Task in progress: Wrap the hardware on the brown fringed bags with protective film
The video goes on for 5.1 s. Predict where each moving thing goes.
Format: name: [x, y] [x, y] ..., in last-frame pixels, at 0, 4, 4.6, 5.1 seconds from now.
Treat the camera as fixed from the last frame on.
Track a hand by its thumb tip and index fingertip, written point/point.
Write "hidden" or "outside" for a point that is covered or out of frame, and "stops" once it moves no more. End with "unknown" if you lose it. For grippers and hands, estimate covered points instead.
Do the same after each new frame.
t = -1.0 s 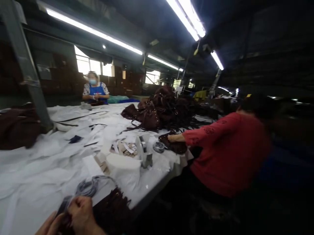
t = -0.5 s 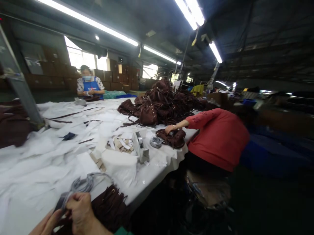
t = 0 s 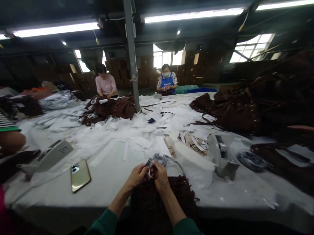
brown fringed bag with wrapped straps: [159, 204] [160, 195] [166, 194] [157, 192]
right hand: [154, 160]/[152, 167] [174, 153]/[165, 157] [148, 169]/[150, 163] [148, 167]/[149, 161]

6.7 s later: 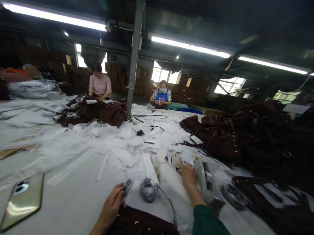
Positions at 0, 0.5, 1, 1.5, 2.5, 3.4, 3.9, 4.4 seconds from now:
brown fringed bag with wrapped straps: [140, 224] [129, 233] outside outside [116, 227] outside outside outside
small cardboard strip: hidden [136, 183] [125, 186] [125, 187] [127, 181] [127, 187] [128, 189] [125, 191]
left hand: [124, 189]/[127, 186] [115, 186]/[119, 190] [120, 187]/[121, 193] [126, 188]/[124, 199] [126, 185]/[128, 188] [129, 188]/[128, 196] [132, 195]/[128, 202] [125, 191]/[124, 200]

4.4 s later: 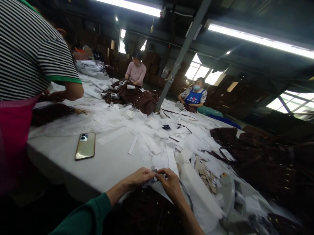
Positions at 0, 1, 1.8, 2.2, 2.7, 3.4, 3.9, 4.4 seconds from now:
brown fringed bag with wrapped straps: [145, 211] [145, 208] [149, 201] [153, 202] [154, 203] [150, 201] [151, 205] [151, 207]
white protective film piece: [157, 185] [153, 174] [160, 172] [160, 168] [161, 173] [157, 170] [159, 174] [157, 176]
right hand: [157, 173]/[156, 173] [156, 176]/[151, 171] [160, 174]/[158, 169] [162, 174]/[158, 168] [163, 173]/[161, 169] [161, 178]/[158, 175] [155, 184]/[159, 172] [155, 190]/[159, 184]

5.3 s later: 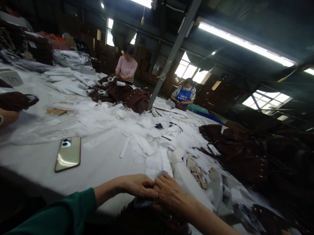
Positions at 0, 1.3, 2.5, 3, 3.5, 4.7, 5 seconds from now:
brown fringed bag with wrapped straps: [147, 219] [150, 201] hidden hidden [143, 207] [136, 205] [137, 205]
white protective film piece: [145, 201] [154, 158] hidden hidden [134, 169] [138, 169] [138, 171]
clear tape piece: hidden hidden hidden [238, 228] [232, 228] [140, 166] [140, 167]
left hand: [156, 195]/[151, 198] [158, 155]/[155, 159] unknown
right hand: [151, 204]/[156, 195] [165, 160]/[163, 153] [246, 215]/[241, 223] [245, 218]/[241, 222] [238, 232]/[233, 234] [142, 166]/[143, 172] [141, 165]/[143, 174]

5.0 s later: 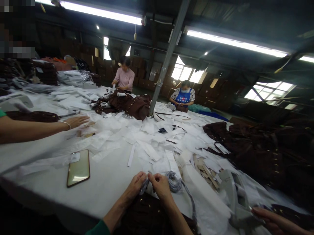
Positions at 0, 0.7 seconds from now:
clear tape piece: [148, 175] [154, 177]
right hand: [149, 172]/[152, 182] [149, 179]/[155, 174]

